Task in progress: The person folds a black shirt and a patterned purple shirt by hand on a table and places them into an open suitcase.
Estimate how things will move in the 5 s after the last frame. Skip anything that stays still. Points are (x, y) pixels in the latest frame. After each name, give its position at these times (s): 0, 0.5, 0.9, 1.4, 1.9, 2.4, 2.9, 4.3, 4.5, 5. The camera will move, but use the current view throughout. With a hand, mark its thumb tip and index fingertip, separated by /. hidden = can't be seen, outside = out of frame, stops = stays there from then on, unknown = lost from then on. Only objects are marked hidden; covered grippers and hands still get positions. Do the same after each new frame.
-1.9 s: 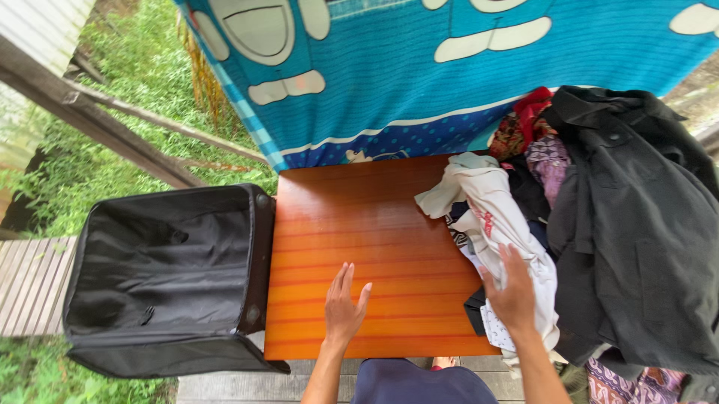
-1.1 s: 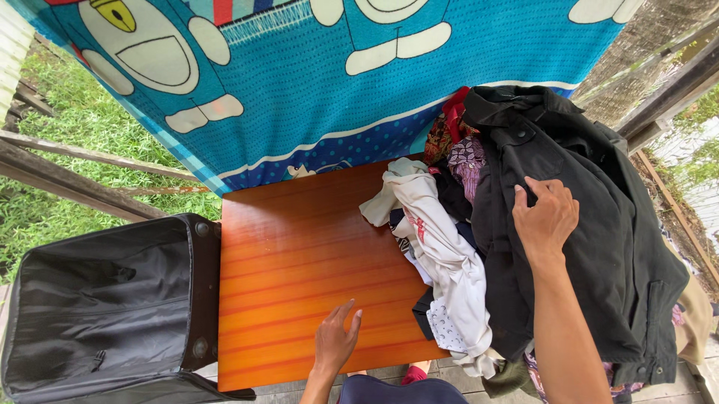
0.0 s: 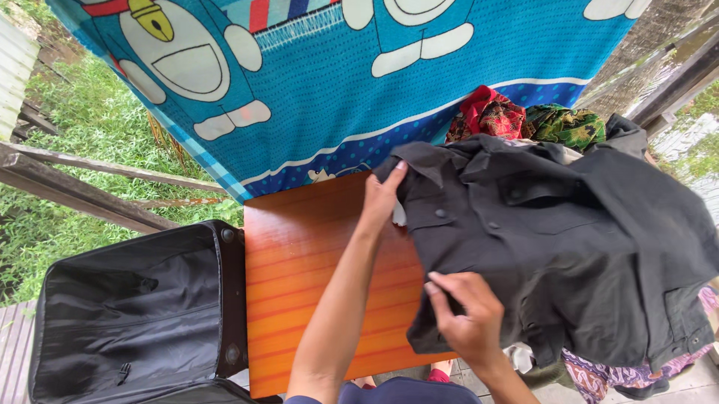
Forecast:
black button-up shirt: (550, 247) (426, 284) (323, 318) (264, 335) (270, 362) (255, 323) (305, 295) (335, 272) (340, 279) (341, 280)
left hand: (403, 163)/(409, 157) (339, 234)/(330, 234) (225, 286)/(222, 284) (139, 335)/(136, 329) (154, 392)/(147, 384) (132, 293)/(125, 295) (272, 253)/(256, 228) (276, 297)/(263, 291) (270, 326)/(235, 318) (271, 318)/(267, 317)
right hand: (429, 286)/(433, 274) (454, 245)/(459, 186) (412, 280)/(399, 262) (427, 260)/(423, 230) (431, 287)/(432, 277) (441, 232)/(449, 225) (403, 235)/(409, 216) (407, 296)/(430, 271) (405, 329)/(451, 306) (421, 302)/(429, 295)

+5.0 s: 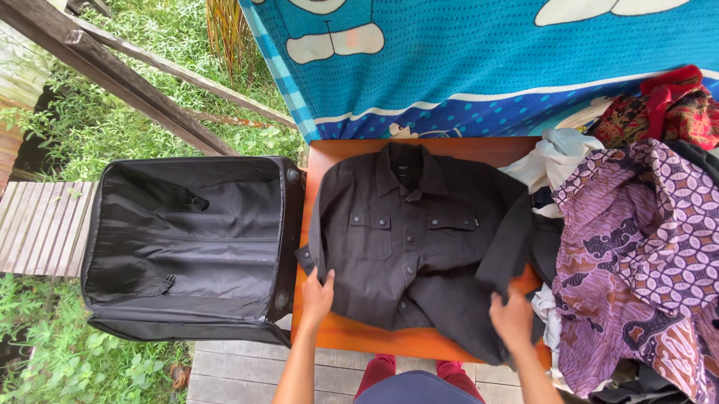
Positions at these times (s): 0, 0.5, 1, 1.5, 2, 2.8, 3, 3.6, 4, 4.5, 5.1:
black button-up shirt: (412, 249) (404, 245) (404, 241) (406, 243) (405, 275) (403, 269) (401, 269) (392, 259) (396, 262) (396, 262) (405, 247)
left hand: (332, 270)/(326, 267) (328, 310)/(309, 305) (339, 297)/(309, 273) (328, 285)/(322, 285) (315, 308)/(311, 311) (318, 287)/(302, 282) (313, 271)/(309, 265) (229, 211)/(224, 214) (208, 196)/(178, 198) (321, 225)/(315, 209) (420, 220)/(418, 188)
right hand: (494, 293)/(502, 288) (496, 321)/(511, 315) (457, 331)/(498, 333) (486, 316)/(498, 314) (517, 330)/(528, 323) (457, 338)/(469, 337) (418, 301)/(431, 278) (401, 271)/(425, 236) (401, 271)/(423, 235) (453, 283)/(489, 254) (581, 258)/(585, 255)

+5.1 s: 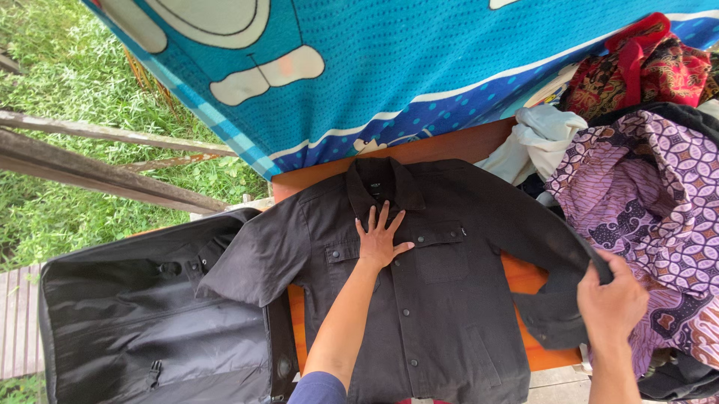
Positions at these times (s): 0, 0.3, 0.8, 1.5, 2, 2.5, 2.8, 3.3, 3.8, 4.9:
black button-up shirt: (404, 286) (410, 270) (422, 271) (422, 271) (422, 271) (412, 282) (417, 298) (424, 297) (421, 270) (426, 298)
purple patterned shirt: (646, 219) (646, 219) (646, 219) (657, 218) (659, 214) (682, 235) stops
left hand: (414, 246)/(403, 211) (413, 223)/(399, 189) (433, 236)/(420, 206) (447, 290)/(439, 235) (452, 294)/(443, 239) (400, 321)/(378, 298) (373, 361)/(346, 334) (405, 299)/(387, 278) (443, 202)/(436, 176) (471, 178)/(467, 173)
right hand: (594, 262)/(597, 257) (589, 233)/(602, 217) (571, 289)/(632, 254) (581, 269)/(636, 246) (589, 269)/(653, 244) (487, 320)/(514, 301) (581, 294)/(584, 292) (648, 288)/(626, 279) (651, 328)/(641, 311) (502, 368)/(527, 355)

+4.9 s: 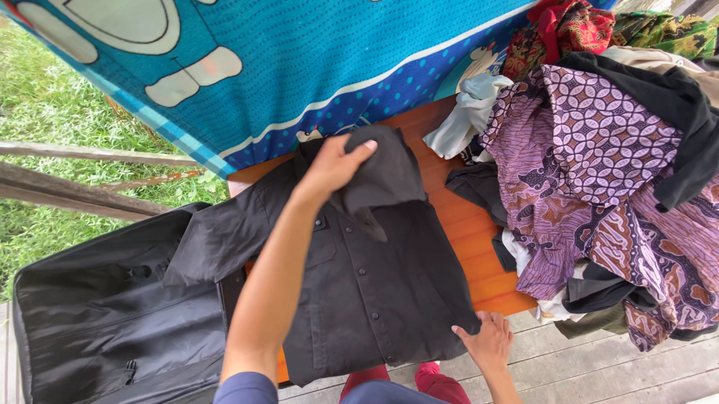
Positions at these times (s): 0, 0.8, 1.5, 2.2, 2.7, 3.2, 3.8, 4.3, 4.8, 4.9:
black button-up shirt: (362, 264) (331, 266) (340, 264) (357, 250) (357, 256) (353, 259) (353, 260) (355, 255) stops
left hand: (373, 144)/(377, 142) (240, 204)/(238, 199) (375, 166)/(354, 148) (391, 139)/(383, 136) (390, 148)/(377, 138) (401, 183)/(397, 160) (401, 187)/(396, 160) (401, 186)/(397, 159) (403, 191)/(392, 148) (403, 194)/(393, 147)
right hand: (457, 330)/(479, 315) (415, 355)/(410, 331) (432, 348)/(450, 344) (478, 342)/(489, 343) (472, 349)/(494, 351) (468, 379)/(471, 352) (472, 385)/(469, 370) (450, 331)/(462, 343) (419, 307)/(436, 279) (428, 324)/(446, 298)

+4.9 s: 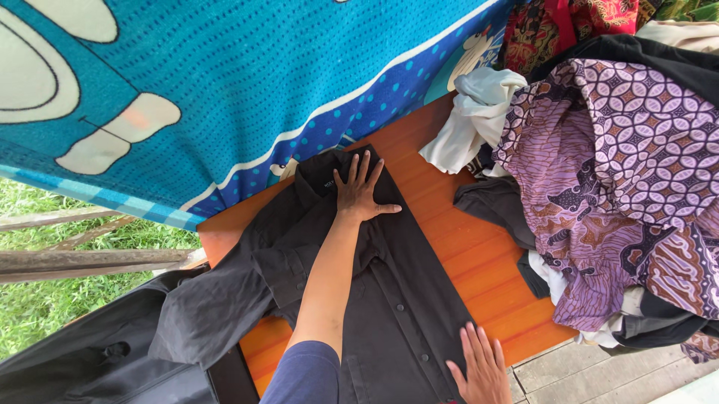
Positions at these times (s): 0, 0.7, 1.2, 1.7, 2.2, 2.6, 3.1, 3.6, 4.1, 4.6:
black button-up shirt: (359, 290) (359, 290) (359, 290) (359, 290) (347, 285) (360, 283) (354, 283) (356, 284) (366, 282) (368, 277)
left hand: (400, 214)/(380, 161) (400, 212)/(381, 157) (401, 212)/(382, 158) (311, 249)/(273, 237) (230, 293)/(234, 293) (180, 348)/(182, 345) (188, 379)/(180, 376) outside (484, 397)/outside (505, 390)/(505, 379)
right hand: (449, 361)/(466, 330) (417, 306)/(435, 275) (430, 329)/(459, 302) (410, 280)/(434, 251) (397, 270)/(401, 238) (376, 224)/(377, 204) (345, 219)/(339, 195) (340, 218)/(342, 185) (352, 207)/(364, 206) (377, 181)/(387, 194)

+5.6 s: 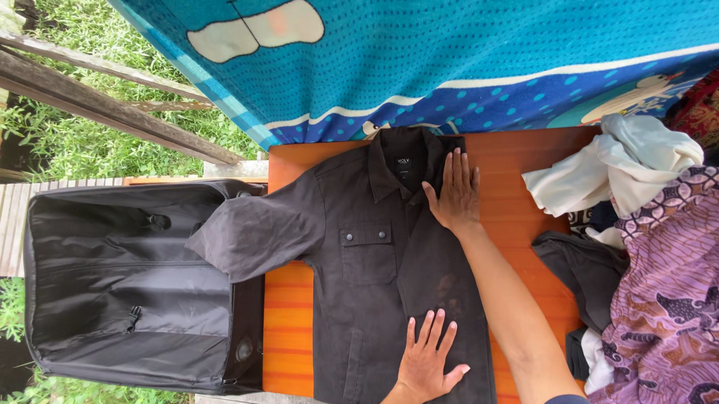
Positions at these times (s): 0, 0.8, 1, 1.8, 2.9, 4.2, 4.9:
black button-up shirt: (393, 269) (393, 269) (393, 269) (393, 269) (393, 269) (419, 271) (389, 297)
left hand: (465, 369)/(452, 324) (466, 368)/(450, 322) (467, 368)/(451, 322) (465, 369)/(450, 323) (407, 403)/(398, 369) (219, 257)/(212, 230) (124, 298)/(115, 291)
right hand: (426, 183)/(452, 153) (418, 275)/(432, 239) (414, 284)/(430, 246) (429, 179)/(459, 156) (417, 287)/(445, 254) (423, 349)/(443, 323) (416, 350)/(441, 323)

